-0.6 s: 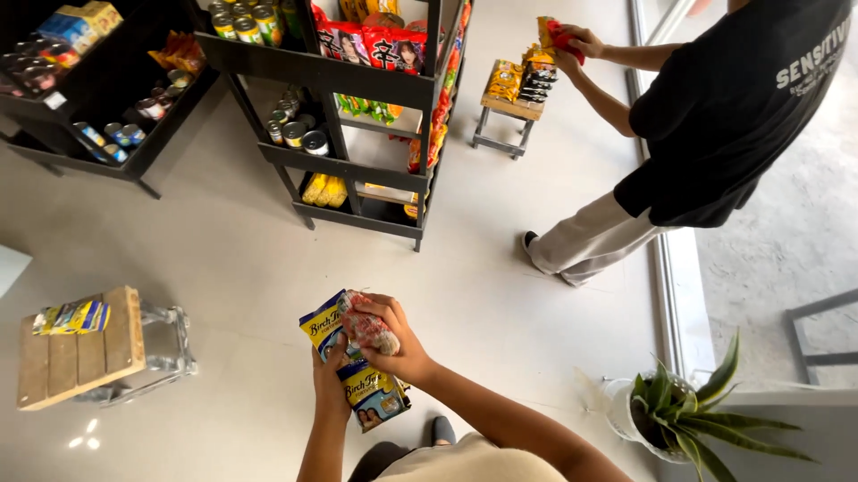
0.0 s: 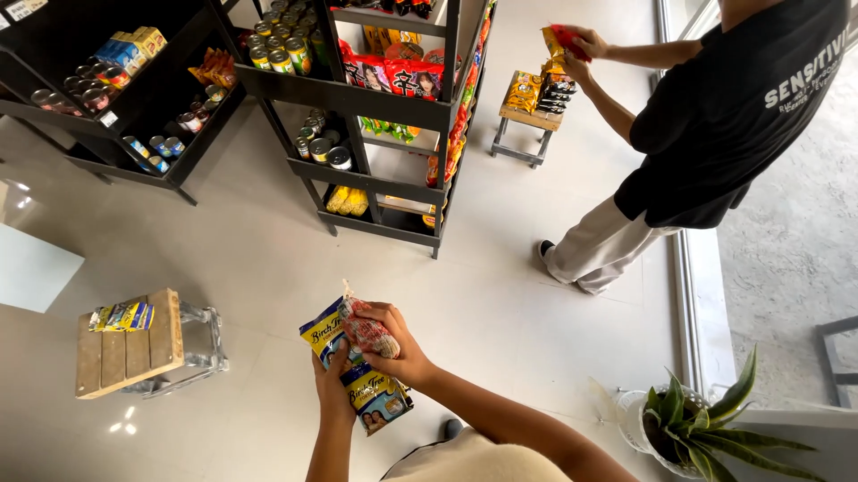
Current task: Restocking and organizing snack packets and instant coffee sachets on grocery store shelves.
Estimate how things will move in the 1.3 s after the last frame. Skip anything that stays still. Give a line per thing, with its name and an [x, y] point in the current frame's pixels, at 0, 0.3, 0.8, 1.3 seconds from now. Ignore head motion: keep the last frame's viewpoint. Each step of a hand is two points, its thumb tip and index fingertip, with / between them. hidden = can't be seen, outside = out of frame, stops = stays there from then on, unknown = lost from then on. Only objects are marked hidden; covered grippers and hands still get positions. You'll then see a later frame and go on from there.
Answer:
left hand: [341, 345]/[337, 337] [337, 345]/[333, 338] [339, 340]/[336, 336] [306, 338]/[284, 351]
right hand: [367, 359]/[354, 314] [364, 358]/[351, 314] [365, 355]/[352, 309] [302, 338]/[299, 304]

